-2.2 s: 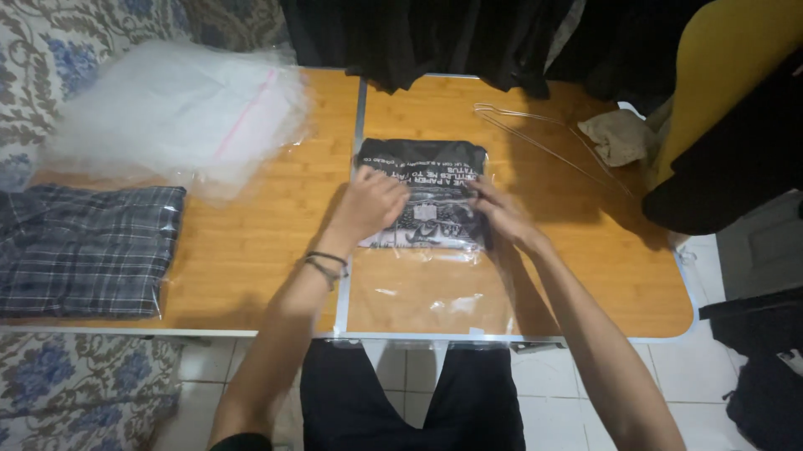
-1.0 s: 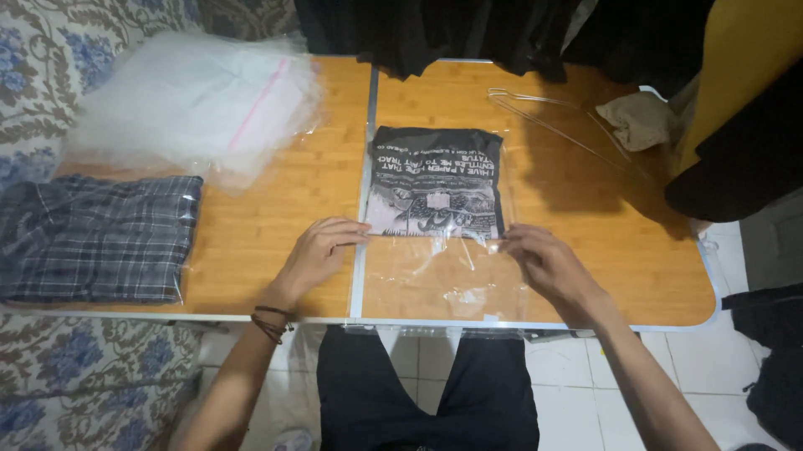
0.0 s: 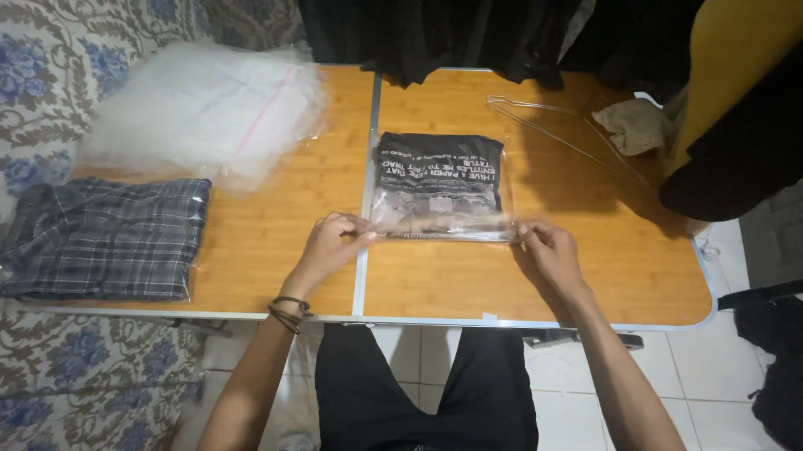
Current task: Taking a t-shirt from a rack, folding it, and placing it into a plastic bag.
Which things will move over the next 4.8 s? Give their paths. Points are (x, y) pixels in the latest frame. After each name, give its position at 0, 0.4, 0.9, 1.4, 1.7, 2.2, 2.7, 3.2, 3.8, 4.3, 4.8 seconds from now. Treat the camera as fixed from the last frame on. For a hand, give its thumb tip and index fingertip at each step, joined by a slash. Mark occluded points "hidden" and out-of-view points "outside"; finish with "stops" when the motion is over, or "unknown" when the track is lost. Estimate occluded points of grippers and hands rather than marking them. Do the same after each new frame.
left hand: (372, 239)/(368, 234) (373, 227)/(374, 223) (377, 217)/(375, 219) (375, 209)/(371, 212) (371, 197)/(370, 204) (365, 202)/(365, 207) (372, 209)/(376, 191) (372, 209)/(379, 194) (381, 205)/(381, 195) (424, 212)/(415, 186) (425, 213)/(413, 184)
right hand: (525, 231)/(519, 237) (518, 220)/(519, 221) (527, 227)/(523, 227) (513, 204)/(515, 207) (514, 205)/(516, 210) (507, 204)/(514, 208) (507, 205)/(522, 188) (521, 201)/(526, 187) (504, 205)/(505, 200) (446, 208)/(456, 188) (451, 208)/(476, 187)

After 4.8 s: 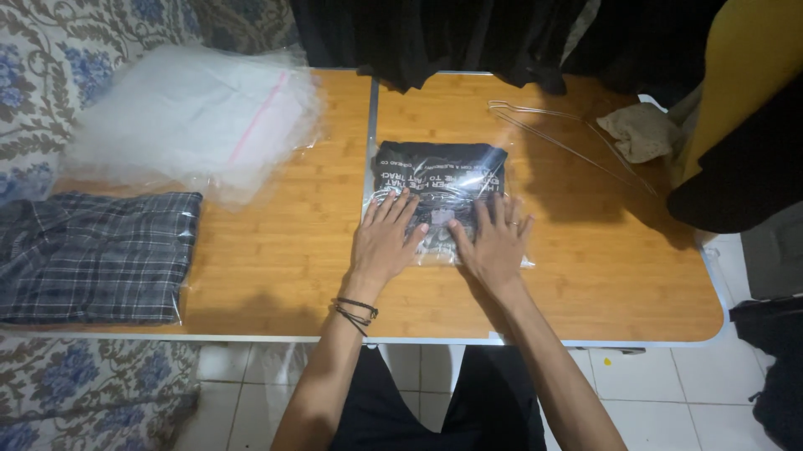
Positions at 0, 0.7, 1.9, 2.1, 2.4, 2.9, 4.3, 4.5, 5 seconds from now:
black Radiohead t-shirt in clear plastic bag: (440, 200) (439, 199) (442, 204) (442, 203) (438, 196) (464, 161) (390, 245) (385, 247) (345, 248)
left hand: (426, 227)/(414, 196) (425, 227)/(410, 196) (396, 259)/(404, 240) (400, 245)/(404, 232) (404, 212)/(406, 191) (369, 193)/(324, 167) (316, 247)/(277, 252) (320, 250)/(294, 260) (283, 246)/(268, 243)
right hand: (453, 222)/(478, 199) (464, 227)/(498, 198) (446, 267)/(449, 230) (436, 263)/(442, 226) (452, 226)/(452, 211) (513, 159)/(503, 147) (449, 197)/(458, 177) (429, 207)/(437, 189) (389, 198)/(396, 187)

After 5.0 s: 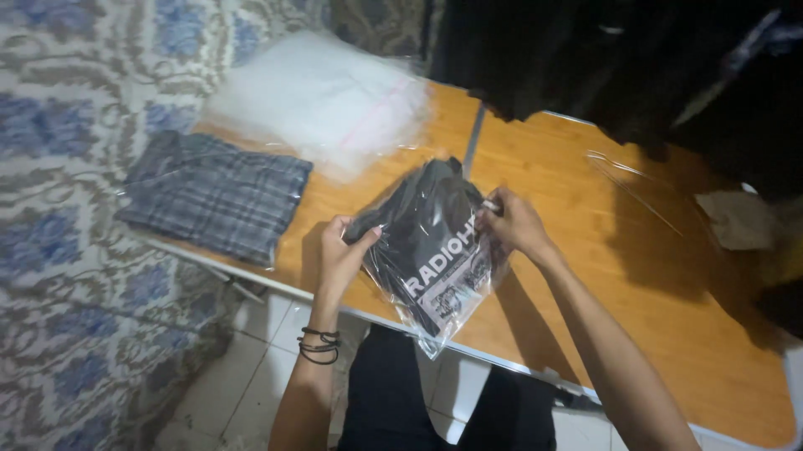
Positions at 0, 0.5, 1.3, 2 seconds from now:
black Radiohead t-shirt in clear plastic bag: (429, 248) (281, 190) (229, 201) (211, 193)
left hand: (376, 231)/(363, 224) (206, 191)/(199, 187) (138, 203)/(88, 221) (176, 217)/(118, 234)
right hand: (481, 214)/(489, 206) (337, 142)/(349, 130) (259, 150)/(270, 126) (252, 205)/(263, 169)

